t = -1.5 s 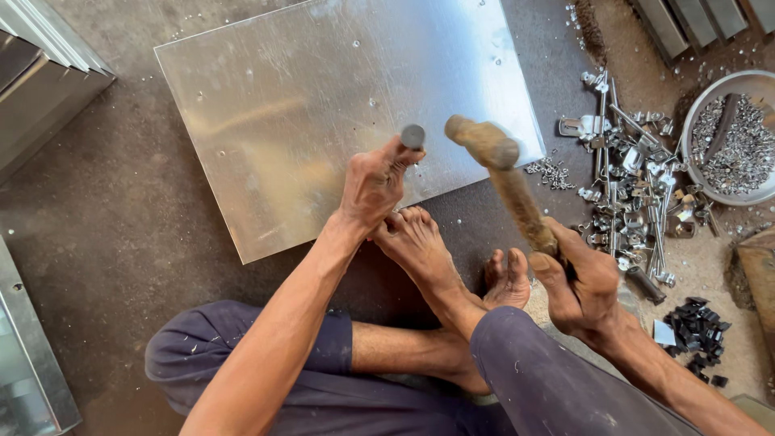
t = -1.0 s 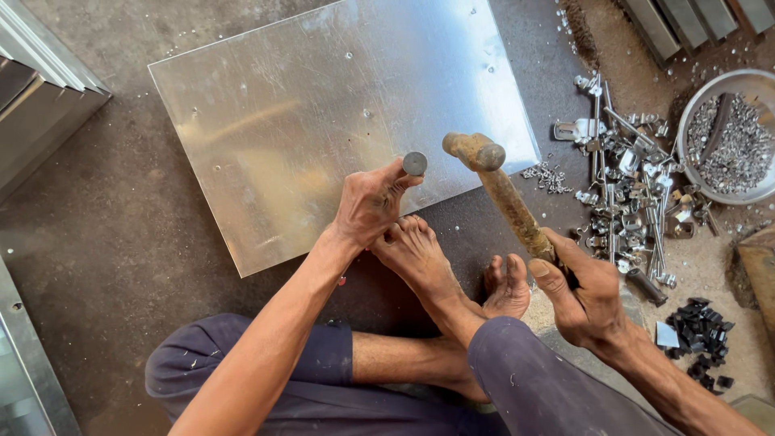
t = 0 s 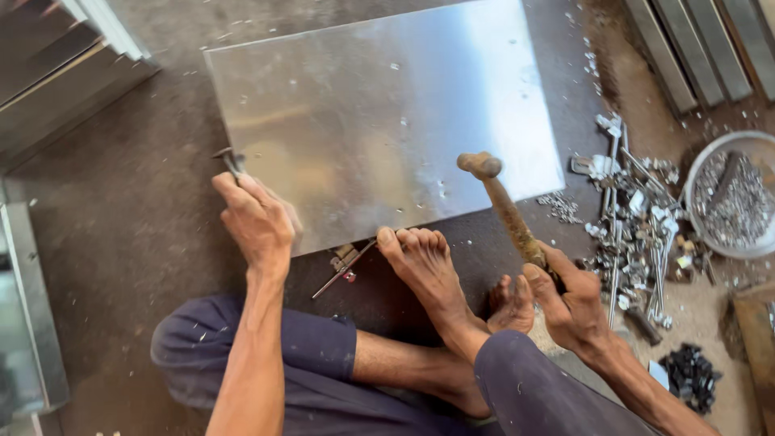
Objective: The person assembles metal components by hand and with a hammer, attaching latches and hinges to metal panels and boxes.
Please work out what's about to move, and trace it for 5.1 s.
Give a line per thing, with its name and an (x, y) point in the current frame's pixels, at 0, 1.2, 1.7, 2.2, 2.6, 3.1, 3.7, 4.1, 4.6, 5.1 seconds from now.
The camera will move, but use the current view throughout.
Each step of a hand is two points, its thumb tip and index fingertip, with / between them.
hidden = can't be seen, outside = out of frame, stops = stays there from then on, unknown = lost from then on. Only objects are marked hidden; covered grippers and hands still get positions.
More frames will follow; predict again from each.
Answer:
shallow sheet-metal box lid: (385, 127) (345, 146) stops
wooden-handled hammer: (509, 216) (431, 173) (438, 177) (475, 172) (482, 226) (509, 291) stops
steel hole punch: (230, 162) (371, 135) (346, 125) (394, 125) (353, 132) (338, 285) hidden hidden hidden hidden
small shiny metal latch: hidden hidden hidden hidden hidden hidden (319, 256) (291, 269) (253, 286) (208, 307)
metal hasp with rod: (345, 268) (345, 268) (345, 268) (345, 268) (345, 268) (342, 272) (338, 280) (373, 293) (312, 303) (312, 303)
left hand: (243, 180)/(241, 183) (375, 149)/(373, 138) (370, 137)/(373, 130) (397, 144)/(396, 133) (362, 144)/(366, 142) (354, 296)/(344, 272) (349, 281)/(307, 247) (351, 296)/(346, 274) (316, 292)/(316, 265) (227, 307)/(218, 282)
right hand: (532, 271)/(531, 243) (480, 232)/(472, 211) (480, 235)/(475, 210) (503, 232)/(497, 204) (520, 272)/(515, 242) (532, 267)/(537, 245) (551, 223)/(546, 206) (549, 204)/(556, 198) (555, 185)/(557, 177) (559, 195)/(566, 193)

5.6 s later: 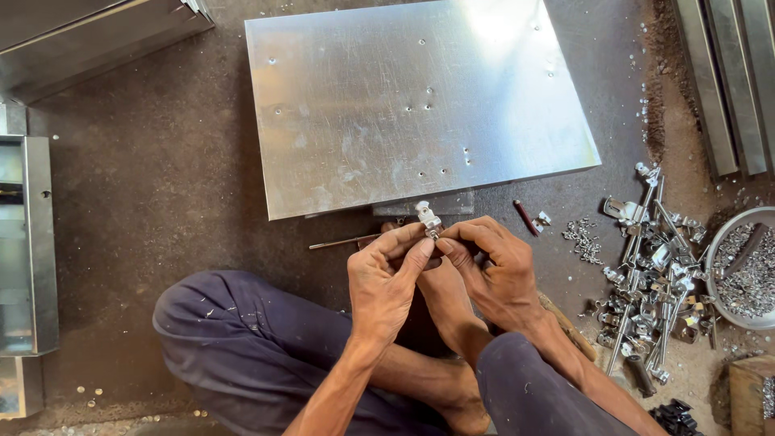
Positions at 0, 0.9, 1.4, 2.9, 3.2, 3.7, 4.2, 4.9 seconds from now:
shallow sheet-metal box lid: (418, 103) (418, 103) (418, 103) (418, 103) (418, 103) (418, 103) (418, 103) (431, 76)
small shiny metal latch: (429, 219) (428, 236) (430, 235) (455, 192) (454, 198) (443, 165) (436, 165) (452, 166)
left hand: (428, 242)/(429, 224) (426, 260)/(428, 241) (427, 259)/(427, 243) (440, 203)/(447, 193) (438, 210)/(444, 199) (431, 165)/(433, 155) (421, 158)/(419, 157) (297, 193)/(315, 180)
right hand: (442, 242)/(447, 232) (439, 254)/(442, 246) (469, 240)/(465, 232) (469, 190)/(467, 178) (469, 199)/(468, 188) (463, 167)/(461, 157) (455, 161)/(457, 148) (435, 196)/(440, 153)

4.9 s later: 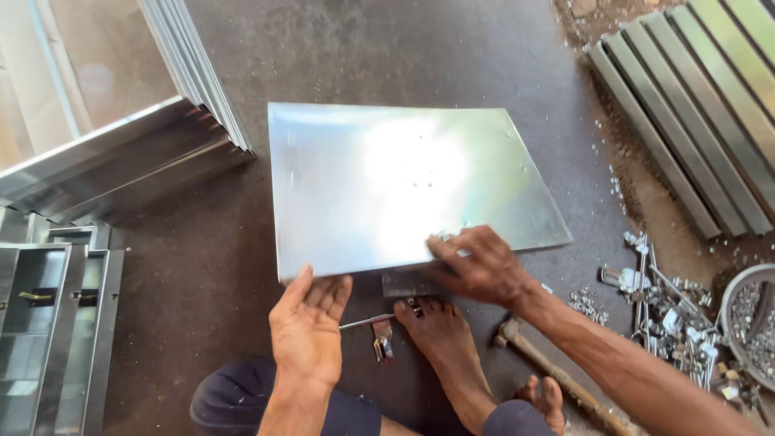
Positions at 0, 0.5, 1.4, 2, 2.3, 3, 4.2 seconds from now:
shallow sheet-metal box lid: (409, 185) (393, 177) (396, 159) (391, 177) (384, 193) stops
wooden-handled hammer: (557, 373) (557, 373) (557, 373) (557, 373) (557, 373) (557, 373) (493, 262)
rectangular steel anvil block: (414, 283) (428, 265) (443, 245) stops
left hand: (316, 272)/(330, 260) (409, 257)/(424, 242) (405, 202)/(402, 198) (404, 220)/(410, 217) (408, 270)/(411, 263) (412, 268)/(408, 257) (407, 268)/(395, 252)
right hand: (435, 266)/(434, 230) (445, 204)/(453, 196) (431, 264)/(443, 227) (474, 214)/(477, 202) (500, 239)/(499, 242) (526, 302)/(535, 290) (520, 311)/(521, 330)

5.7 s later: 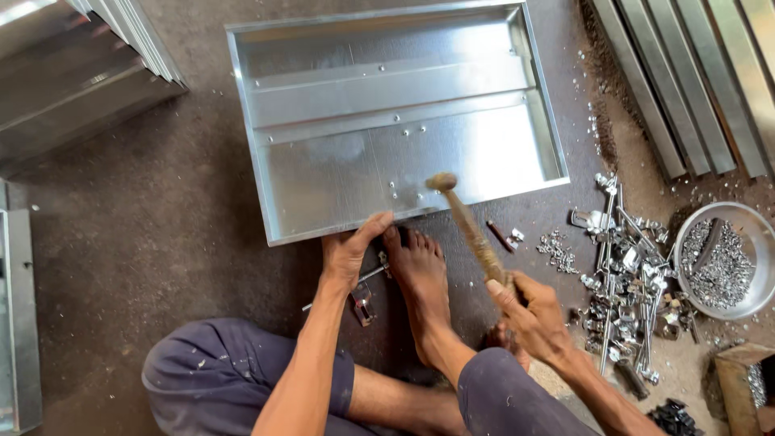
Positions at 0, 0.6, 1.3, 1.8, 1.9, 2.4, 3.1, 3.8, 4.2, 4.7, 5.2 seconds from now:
shallow sheet-metal box lid: (394, 121) (399, 124) (441, 93) (441, 93) (441, 93) (441, 93) (441, 93) (441, 93) (462, 73) outside outside
wooden-handled hammer: (472, 236) (490, 269) (527, 279) (540, 298) stops
small shiny metal catch: (516, 237) (516, 237) (516, 237) (498, 244) (494, 245) (493, 238) (473, 246) (458, 257) (432, 195) (391, 29) (390, 43)
left hand: (387, 217)/(372, 195) (387, 221)/(377, 204) (456, 237)/(451, 235) (503, 244)/(507, 235) (493, 250)/(496, 238) (488, 244)/(489, 234) (463, 246)/(470, 240) (441, 249)/(447, 235) (392, 122)/(411, 105) (387, 15)/outside (387, 40)/outside
right hand: (498, 277)/(495, 282) (498, 289)/(504, 300) (541, 313)/(550, 311) (563, 241)/(567, 236) (563, 244)/(568, 236) (576, 230)/(578, 224) (499, 249)/(494, 238) (467, 259)/(461, 240) (455, 202)/(448, 182) (403, 38)/(405, 24) (398, 53)/(400, 44)

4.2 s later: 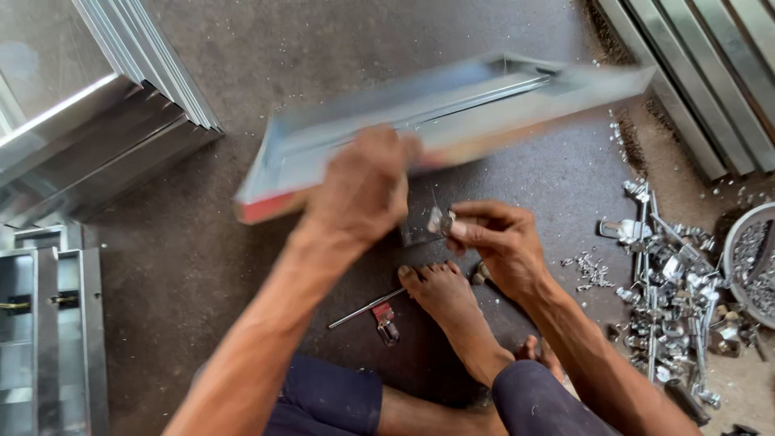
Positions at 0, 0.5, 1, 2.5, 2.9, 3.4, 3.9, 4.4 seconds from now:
shallow sheet-metal box lid: (430, 127) (442, 56) (447, 57) (409, 142) (416, 140) (416, 134) (408, 170) (412, 166)
wooden-handled hammer: (484, 277) (484, 277) (484, 277) (484, 277) (484, 277) (484, 277) (484, 277) (505, 287)
small shiny metal catch: (440, 222) (386, 86) (388, 96) hidden hidden hidden hidden hidden
left hand: (396, 161)/(411, 145) (381, 76)/(391, 14) (385, 94)/(390, 30) (394, 219)/(397, 220) (399, 216)/(399, 218) (399, 199)/(398, 198) (422, 263)/(426, 259) (419, 260)/(412, 251)
right hand: (461, 227)/(455, 208) (397, 92)/(399, 78) (397, 102)/(399, 93) (437, 206)/(433, 208) (440, 207)/(437, 210) (436, 192)/(434, 192) (485, 237)/(505, 231) (533, 312)/(545, 306)

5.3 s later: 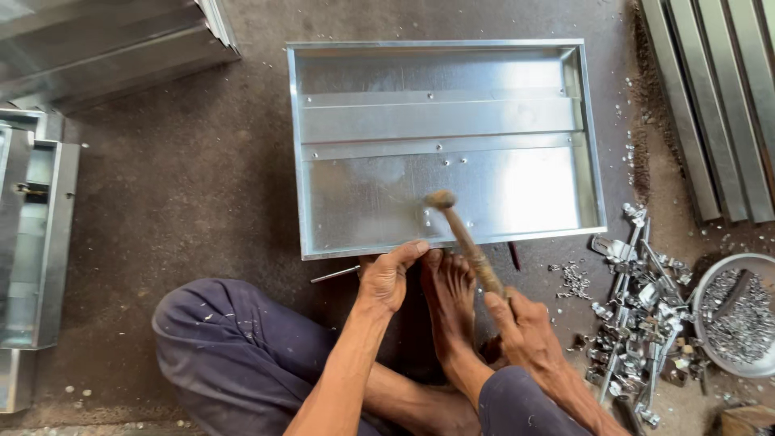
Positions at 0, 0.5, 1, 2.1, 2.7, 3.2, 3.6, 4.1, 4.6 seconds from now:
shallow sheet-metal box lid: (443, 148) (447, 141) (447, 157) (463, 135) (452, 125) (452, 125) (460, 127) stops
wooden-handled hammer: (472, 252) (477, 258) (526, 306) (501, 271) (501, 271) (507, 273) (496, 257) (506, 249) (537, 301)
rectangular steel anvil block: hidden hidden hidden (449, 236) (412, 238) stops
left hand: (420, 246)/(419, 240) (419, 243)/(415, 234) (417, 245)/(407, 232) (417, 219)/(414, 227) (370, 179)/(345, 169) (369, 181)/(342, 164) (370, 179)/(341, 162) (376, 178)/(345, 158) (371, 179)/(335, 162)
right hand: (495, 299)/(495, 312) (512, 314)/(514, 320) (541, 339)/(545, 343) (484, 231)/(479, 210) (496, 275)/(506, 250) (533, 331)/(524, 318) (512, 294)/(511, 318) (530, 293)/(527, 321) (544, 333)/(543, 340)

